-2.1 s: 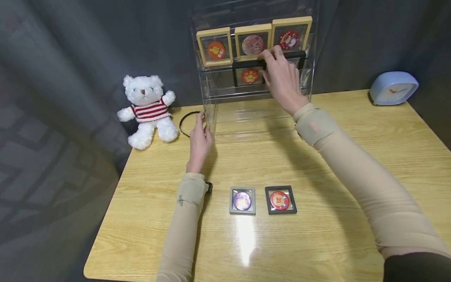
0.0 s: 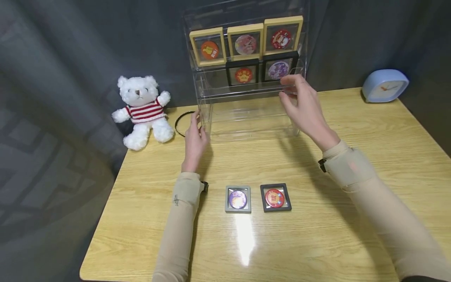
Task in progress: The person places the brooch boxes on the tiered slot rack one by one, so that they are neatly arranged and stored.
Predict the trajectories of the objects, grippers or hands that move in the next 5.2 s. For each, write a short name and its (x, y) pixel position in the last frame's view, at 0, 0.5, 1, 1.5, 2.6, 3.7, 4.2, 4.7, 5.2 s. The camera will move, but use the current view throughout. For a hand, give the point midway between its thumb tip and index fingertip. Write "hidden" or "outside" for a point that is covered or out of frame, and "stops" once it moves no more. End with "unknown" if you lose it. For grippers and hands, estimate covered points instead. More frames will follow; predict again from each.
small black box with red brooch: (276, 197) (276, 197) (276, 197) (276, 197) (275, 198) (275, 184) (274, 176) (274, 163) (269, 139)
right hand: (285, 85) (291, 107) (285, 132) (279, 160) (279, 198) (281, 186) (285, 171) (286, 157) (283, 133)

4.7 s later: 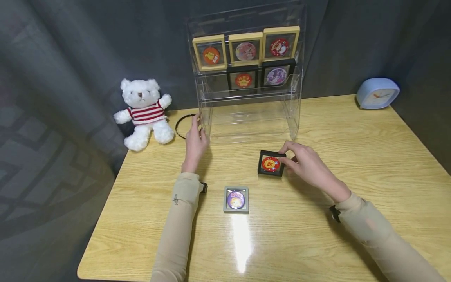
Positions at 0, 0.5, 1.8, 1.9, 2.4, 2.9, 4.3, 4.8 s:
small black box with red brooch: (271, 164) (267, 141) (276, 95) (277, 95) (279, 100) (277, 105) stops
right hand: (284, 159) (281, 135) (290, 86) (290, 86) (291, 93) (290, 98) stops

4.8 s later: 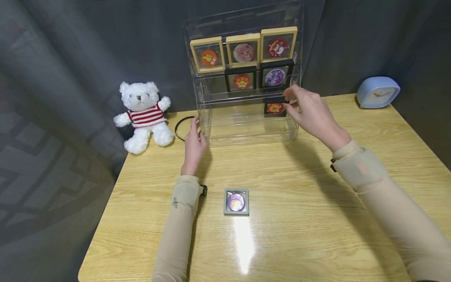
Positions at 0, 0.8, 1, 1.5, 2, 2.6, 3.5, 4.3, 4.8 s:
small gray box with purple brooch: (236, 202) (236, 202) (236, 202) (236, 202) (236, 201) (235, 200) (239, 191) (241, 145) (247, 117)
right hand: (289, 99) (266, 150) (258, 164) (246, 195) (241, 203) (240, 200) (245, 185) (251, 139) (256, 110)

